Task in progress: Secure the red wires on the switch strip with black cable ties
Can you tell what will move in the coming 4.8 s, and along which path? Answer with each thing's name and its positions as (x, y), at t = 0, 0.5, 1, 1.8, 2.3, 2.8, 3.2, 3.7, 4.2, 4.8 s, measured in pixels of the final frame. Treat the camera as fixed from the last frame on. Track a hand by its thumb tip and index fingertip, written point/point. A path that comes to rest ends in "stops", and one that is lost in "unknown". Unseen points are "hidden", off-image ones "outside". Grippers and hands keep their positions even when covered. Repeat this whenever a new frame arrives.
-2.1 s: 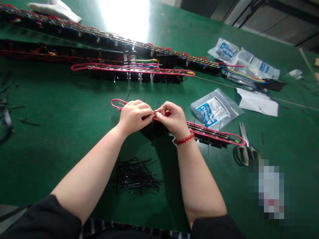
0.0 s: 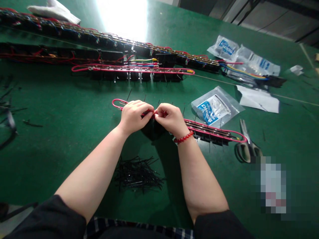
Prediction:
black cable tie: (155, 112) (153, 113) (153, 111) (151, 114) (152, 120) stops
left hand: (152, 111)/(152, 112) (151, 108)/(150, 111) (153, 108)/(153, 110) (148, 117)/(152, 112) (149, 115)/(154, 111) stops
right hand: (157, 115)/(161, 118) (156, 115)/(159, 117) (156, 113)/(153, 112) (154, 115)/(153, 117) (153, 123)/(151, 126) (154, 121)/(154, 124) (152, 122)/(151, 125) (152, 123)/(152, 127) stops

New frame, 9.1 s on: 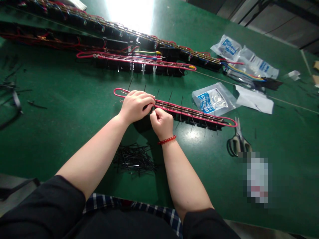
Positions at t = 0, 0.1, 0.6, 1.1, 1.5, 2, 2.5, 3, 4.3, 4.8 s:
black cable tie: (152, 110) (152, 110) (151, 112) (151, 112) (150, 113) (149, 114) (145, 118) (144, 119) (143, 117) (141, 109)
left hand: (151, 104)/(154, 105) (152, 104)/(154, 105) (152, 105)/(155, 105) (153, 106)/(156, 105) (152, 106)/(156, 105) (152, 106)/(156, 105) (152, 106)/(156, 105) (153, 105)/(155, 105) (143, 102)/(150, 98) (130, 106)/(134, 97)
right hand: (153, 111)/(156, 120) (153, 111)/(156, 120) (150, 113)/(154, 122) (151, 114)/(154, 123) (150, 114)/(153, 123) (149, 116)/(152, 124) (144, 121)/(147, 128) (143, 122)/(146, 129) (141, 124)/(145, 130) (141, 125)/(146, 130)

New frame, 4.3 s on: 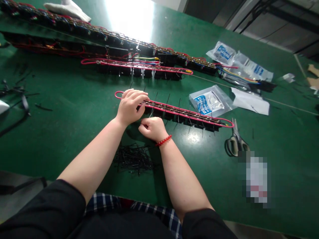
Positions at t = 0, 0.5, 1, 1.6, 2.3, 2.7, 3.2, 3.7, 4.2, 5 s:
black cable tie: (142, 118) (139, 111) stops
black cable tie: hidden hidden hidden hidden hidden hidden hidden (129, 147) (132, 142) (133, 138)
left hand: (143, 104)/(149, 100) (130, 108)/(134, 99) (133, 104)/(135, 101) (132, 101)/(134, 102) (132, 103)/(135, 103) (130, 104)/(134, 103) stops
right hand: (140, 125)/(144, 130) (140, 125)/(145, 130) (138, 123)/(145, 130) (135, 127)/(135, 128) (135, 125)/(135, 126) (135, 126)/(135, 127) (132, 135)/(132, 136) (131, 146)/(131, 144) (134, 141)/(135, 141) (136, 138)/(132, 138)

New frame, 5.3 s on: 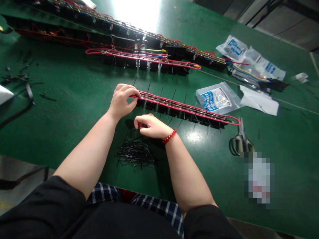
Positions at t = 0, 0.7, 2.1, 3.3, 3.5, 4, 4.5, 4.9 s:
right hand: (142, 130)/(137, 131) (143, 126)/(130, 120) (139, 125)/(137, 127) stops

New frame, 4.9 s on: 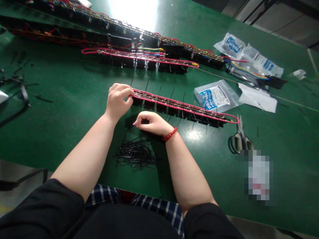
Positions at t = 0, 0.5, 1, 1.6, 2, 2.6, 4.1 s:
black switch strip with red wires: (174, 108) (174, 109) (174, 108) (173, 109) (173, 110) (177, 116) (182, 123)
black cable tie: (132, 125) (132, 125) (132, 125) (130, 125) (131, 122) (132, 121) (156, 98)
left hand: (130, 97)/(134, 97) (129, 97)/(133, 96) (135, 98)/(141, 89) (137, 98)/(140, 92) (138, 101)/(139, 94) (139, 103)/(140, 97) (146, 110)/(145, 103)
right hand: (137, 126)/(137, 126) (137, 126)/(137, 126) (135, 126)/(134, 126) (134, 125)/(132, 125) (135, 122)/(133, 124) (135, 122)/(134, 123) (157, 99)/(155, 100)

